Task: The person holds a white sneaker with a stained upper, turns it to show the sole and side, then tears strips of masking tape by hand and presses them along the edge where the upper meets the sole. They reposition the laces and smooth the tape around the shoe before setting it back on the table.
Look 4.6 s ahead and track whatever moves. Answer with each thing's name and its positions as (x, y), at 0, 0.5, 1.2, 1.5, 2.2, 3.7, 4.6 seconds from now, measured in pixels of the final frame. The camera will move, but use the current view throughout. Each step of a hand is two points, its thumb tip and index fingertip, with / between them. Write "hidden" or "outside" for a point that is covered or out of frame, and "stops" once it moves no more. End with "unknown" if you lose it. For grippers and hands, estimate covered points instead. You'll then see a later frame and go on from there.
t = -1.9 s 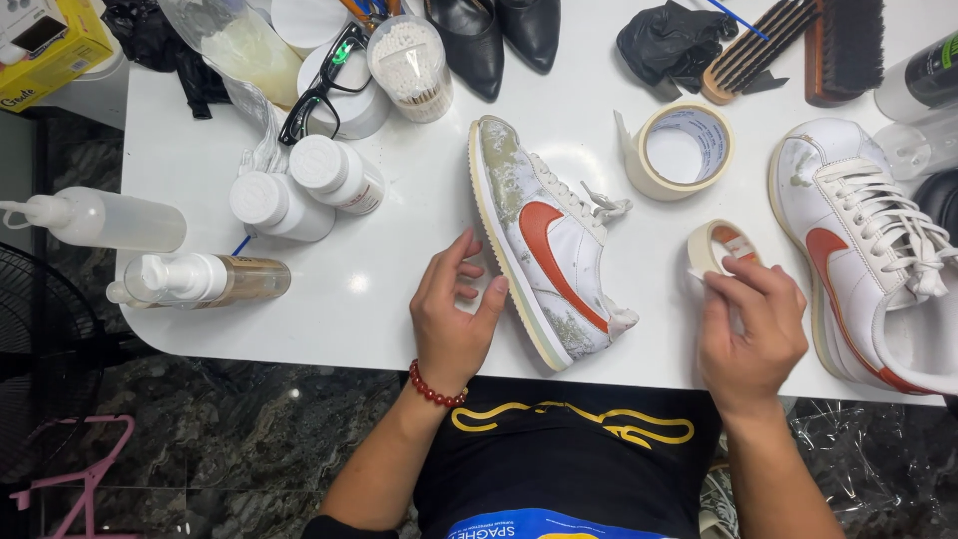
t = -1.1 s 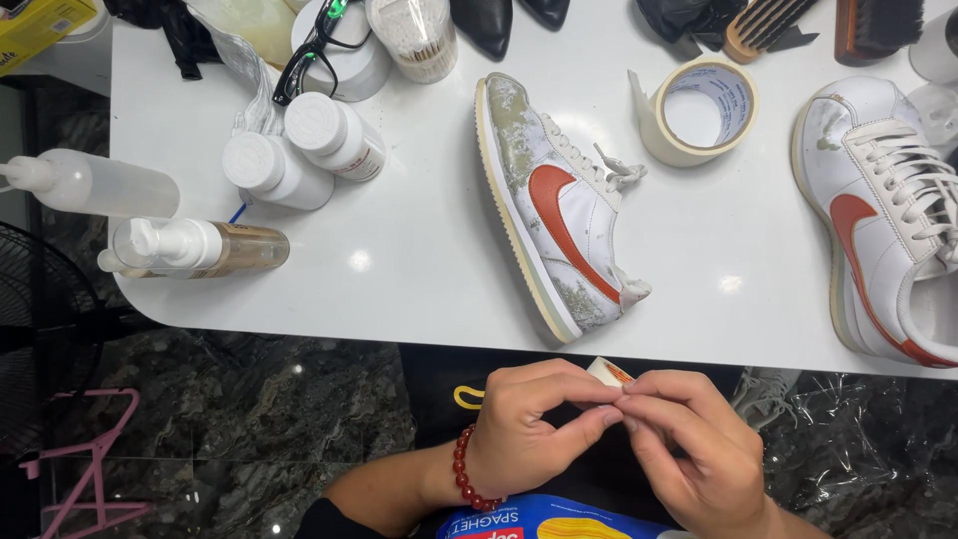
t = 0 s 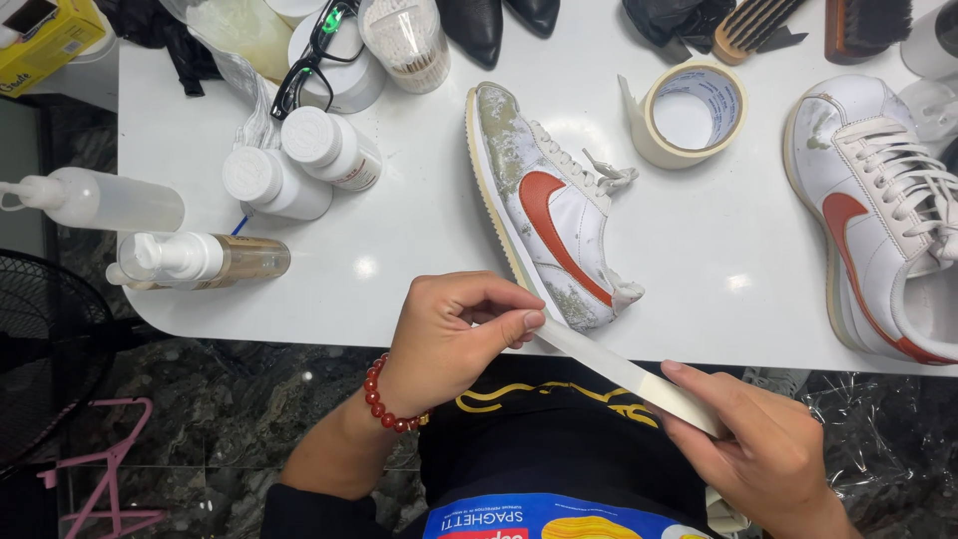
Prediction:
narrow masking tape roll with orange core: (681, 404) (670, 382) (671, 342) (667, 340) (670, 325) (672, 329) (669, 334)
left hand: (535, 319)/(540, 313) (528, 302)/(532, 292) (551, 286)/(555, 275) (542, 306)/(549, 295) (543, 241)/(544, 232) (541, 242)/(540, 233) (543, 238)/(544, 226)
right hand: (661, 410)/(673, 360) (648, 408)/(666, 357) (647, 365)/(631, 321) (644, 367)/(628, 323) (639, 354)/(619, 299) (633, 356)/(613, 305) (629, 361)/(608, 312)

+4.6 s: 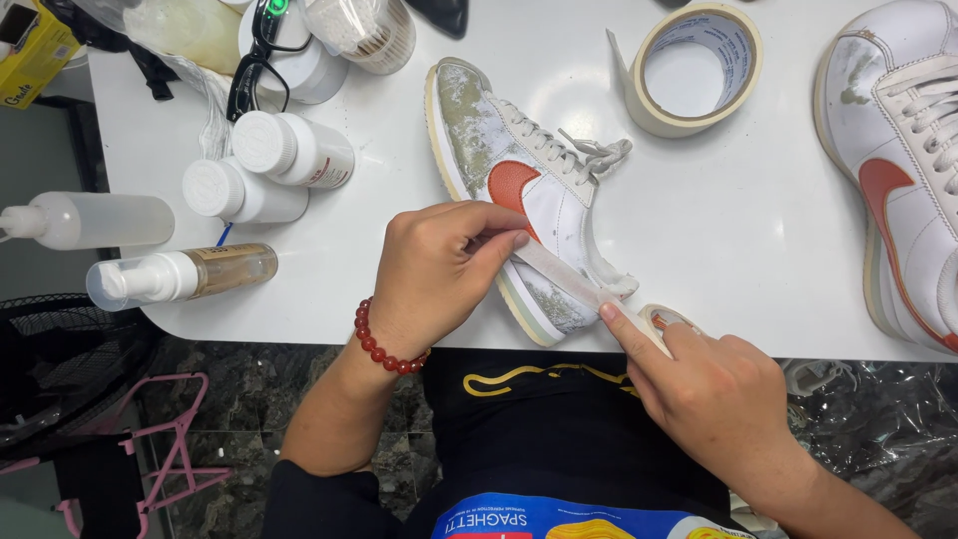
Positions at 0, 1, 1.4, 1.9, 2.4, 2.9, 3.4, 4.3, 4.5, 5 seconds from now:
narrow masking tape roll with orange core: (669, 334) (652, 373) (657, 358) (661, 344) (630, 385) (636, 375) (663, 358) stops
left hand: (518, 236)/(520, 221) (513, 251)/(507, 228) (510, 232)/(499, 216) (495, 206)/(485, 190) (491, 162)/(478, 146) (497, 170)/(483, 152) (484, 170)/(482, 153) (478, 153)/(469, 135) (484, 157)/(474, 139) (490, 158)/(479, 140)
right hand: (632, 356)/(604, 307) (632, 394)/(610, 343) (630, 383)/(609, 333) (624, 375)/(607, 324) (604, 437)/(596, 402) (604, 393)/(599, 337) (609, 378)/(607, 322) (607, 374)/(602, 323) (603, 380)/(598, 331) (606, 376)/(601, 322)

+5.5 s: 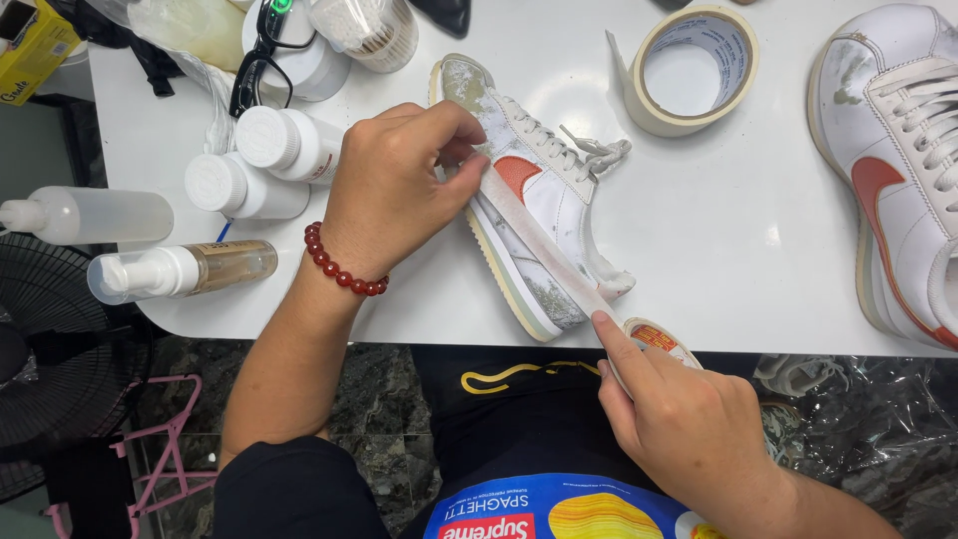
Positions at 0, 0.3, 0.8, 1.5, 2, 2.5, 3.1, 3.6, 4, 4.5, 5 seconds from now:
stained white sneaker with red swoosh: (528, 201) (528, 201) (528, 201) (528, 201) (528, 201) (516, 207) (507, 199) (505, 192) (499, 190) (504, 189) (507, 188)
narrow masking tape roll with orange core: (660, 353) (669, 362) (669, 349) (669, 346) (653, 339) (627, 347) (607, 357) (603, 349) (594, 348) stops
left hand: (482, 153)/(474, 137) (476, 163)/(468, 144) (473, 161)/(468, 147) (465, 162)/(458, 147) (463, 155)/(456, 143) (463, 155)/(456, 140) (462, 156)/(444, 140) (458, 154)/(446, 143) (459, 152)/(446, 140) (473, 147)/(457, 132) (474, 143)/(466, 132)
right hand: (606, 374)/(598, 315) (610, 383)/(602, 326) (609, 371)/(597, 306) (608, 369)/(597, 302) (609, 358)/(595, 293) (587, 387)/(593, 294) (548, 245)/(568, 182) (539, 245)/(545, 199) (522, 232)/(527, 221) (524, 231)/(529, 222) (529, 232)/(549, 207)

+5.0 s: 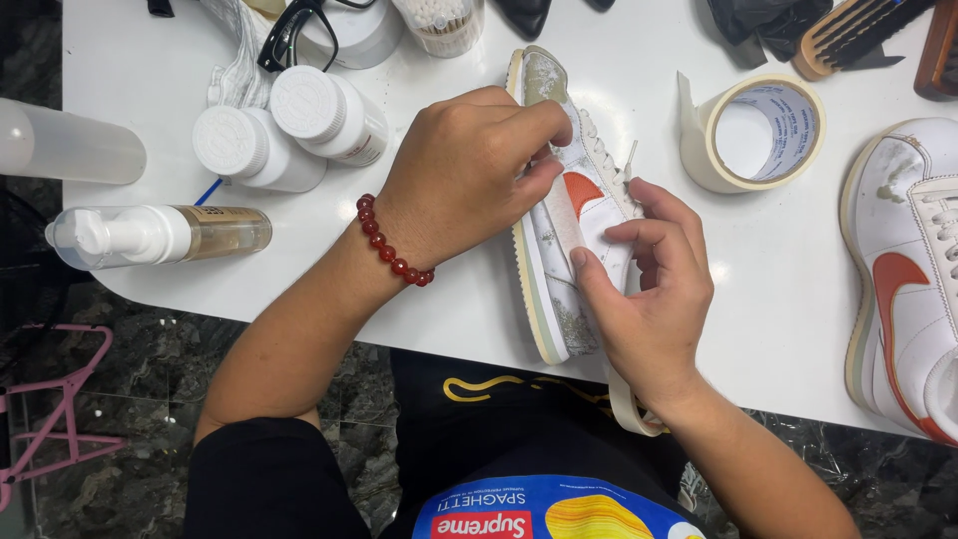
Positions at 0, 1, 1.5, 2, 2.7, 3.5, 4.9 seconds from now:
stained white sneaker with red swoosh: (572, 208) (573, 213) (565, 209) (563, 210) (554, 208) (546, 208) (536, 206)
narrow masking tape roll with orange core: (639, 394) (642, 390) (630, 389) (630, 391) (606, 400) (598, 401) (589, 397)
left hand: (554, 155)/(555, 143) (557, 173)/(550, 142) (545, 161)/(534, 128) (529, 170)/(518, 138) (529, 159)/(529, 136) (517, 149)/(522, 126) (524, 137)/(524, 107)
right hand: (579, 257)/(607, 236) (592, 288)/(600, 191) (586, 296)/(589, 196) (584, 304)/(589, 197) (562, 272)/(588, 191) (542, 259)/(579, 189) (530, 194)/(585, 173)

